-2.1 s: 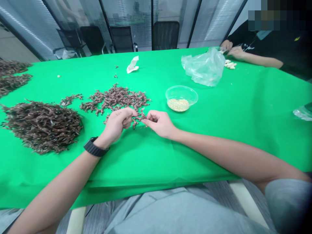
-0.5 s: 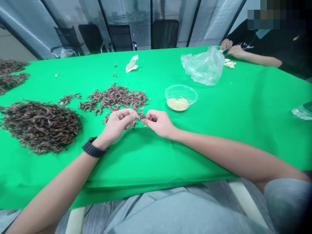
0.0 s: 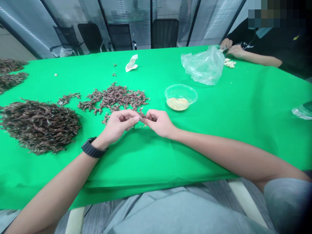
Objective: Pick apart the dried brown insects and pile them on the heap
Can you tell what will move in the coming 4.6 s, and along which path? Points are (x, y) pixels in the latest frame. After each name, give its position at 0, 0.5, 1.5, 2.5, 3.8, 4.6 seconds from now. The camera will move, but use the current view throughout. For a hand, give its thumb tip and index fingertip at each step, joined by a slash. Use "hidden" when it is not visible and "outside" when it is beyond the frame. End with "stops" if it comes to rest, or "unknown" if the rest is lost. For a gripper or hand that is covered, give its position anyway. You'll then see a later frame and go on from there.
left hand: (140, 119)/(140, 121) (140, 120)/(140, 121) (141, 120)/(140, 122) (142, 119)/(142, 120) (136, 119)/(136, 120) (134, 119)/(133, 119)

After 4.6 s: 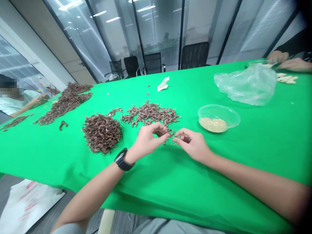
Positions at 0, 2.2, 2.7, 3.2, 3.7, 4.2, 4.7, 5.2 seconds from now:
right hand: (172, 139)/(175, 138) (175, 136)/(177, 141) (174, 136)/(177, 141) (174, 136)/(177, 141) (174, 136)/(176, 141) (175, 142)/(177, 143) (180, 137)/(177, 139) (179, 136)/(177, 136)

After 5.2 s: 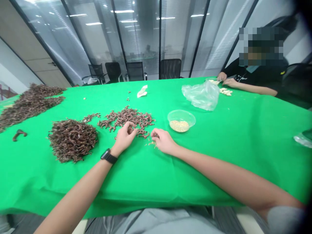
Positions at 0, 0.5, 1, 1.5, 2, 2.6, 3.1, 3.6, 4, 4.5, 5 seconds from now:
dried brown twig-like insect piece: (143, 133) (143, 135) (153, 134) stops
left hand: (137, 129)/(135, 128) (146, 136)/(146, 134) (153, 136)/(155, 135) (150, 135)/(152, 134) (151, 136)/(152, 136) (150, 131)/(150, 126) (153, 134)/(155, 127) (154, 135)/(156, 127) (154, 136)/(155, 127) (151, 136)/(154, 127) (151, 137)/(155, 129)
right hand: (154, 138)/(152, 138) (153, 137)/(151, 135) (154, 133)/(155, 129) (154, 134)/(153, 135) (153, 135)/(154, 138) (155, 130)/(155, 133) (153, 131)/(153, 134) (153, 132)/(153, 135) (153, 133)/(153, 136) (152, 133)/(152, 136) (152, 133)/(154, 133)

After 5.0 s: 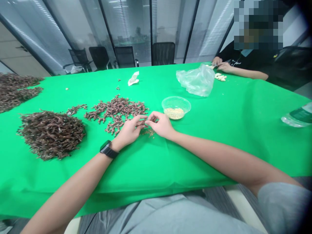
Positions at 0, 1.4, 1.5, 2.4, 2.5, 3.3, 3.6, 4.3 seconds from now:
dried brown twig-like insect piece: (146, 121) (139, 124) (140, 124) (140, 124) (140, 124) (143, 123) (144, 122) (144, 120)
left hand: (144, 126)/(149, 118) (140, 118)/(140, 116) (141, 118)/(141, 116) (141, 117)/(141, 116) stops
right hand: (146, 122)/(148, 122) (150, 131)/(150, 132) (153, 132)/(152, 134) (151, 126)/(151, 127) (150, 125)/(151, 125) (147, 124)/(148, 121) (148, 122)/(148, 120) (147, 120)/(148, 122)

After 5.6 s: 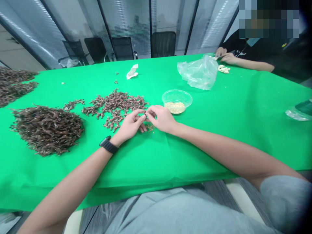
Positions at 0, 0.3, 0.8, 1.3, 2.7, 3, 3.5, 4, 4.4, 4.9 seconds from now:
left hand: (149, 117)/(147, 114) (148, 115)/(147, 114) (148, 116)/(147, 115) (148, 117)/(146, 116) (147, 115)/(146, 114) (147, 116)/(146, 114) (146, 119)/(148, 113) (147, 116)/(146, 113) (145, 118)/(147, 113) (143, 112)/(141, 117)
right hand: (147, 114)/(148, 117) (147, 114)/(148, 116) (147, 114)/(147, 118) (146, 114)/(147, 115) (146, 113)/(146, 115) (146, 114)/(147, 116) (145, 114)/(150, 117) (147, 114)/(147, 115) (143, 112)/(149, 117) (142, 116)/(140, 114)

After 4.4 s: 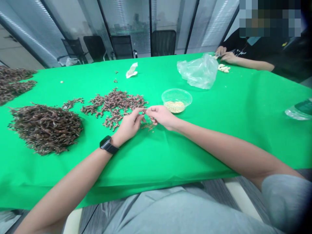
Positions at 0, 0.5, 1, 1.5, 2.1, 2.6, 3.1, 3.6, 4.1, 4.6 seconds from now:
left hand: (145, 117)/(147, 112) (142, 111)/(140, 116) (142, 113)/(141, 114) (142, 115)/(142, 116) (142, 113)/(141, 117) (144, 113)/(142, 118) (142, 117)/(143, 118) stops
right hand: (142, 111)/(148, 116) (141, 115)/(140, 113) (143, 115)/(141, 111) (143, 117)/(140, 119) (144, 117)/(140, 113) (143, 118)/(141, 119) (143, 117)/(140, 120) (146, 116)/(139, 116) (144, 118)/(142, 121) (143, 117)/(139, 119)

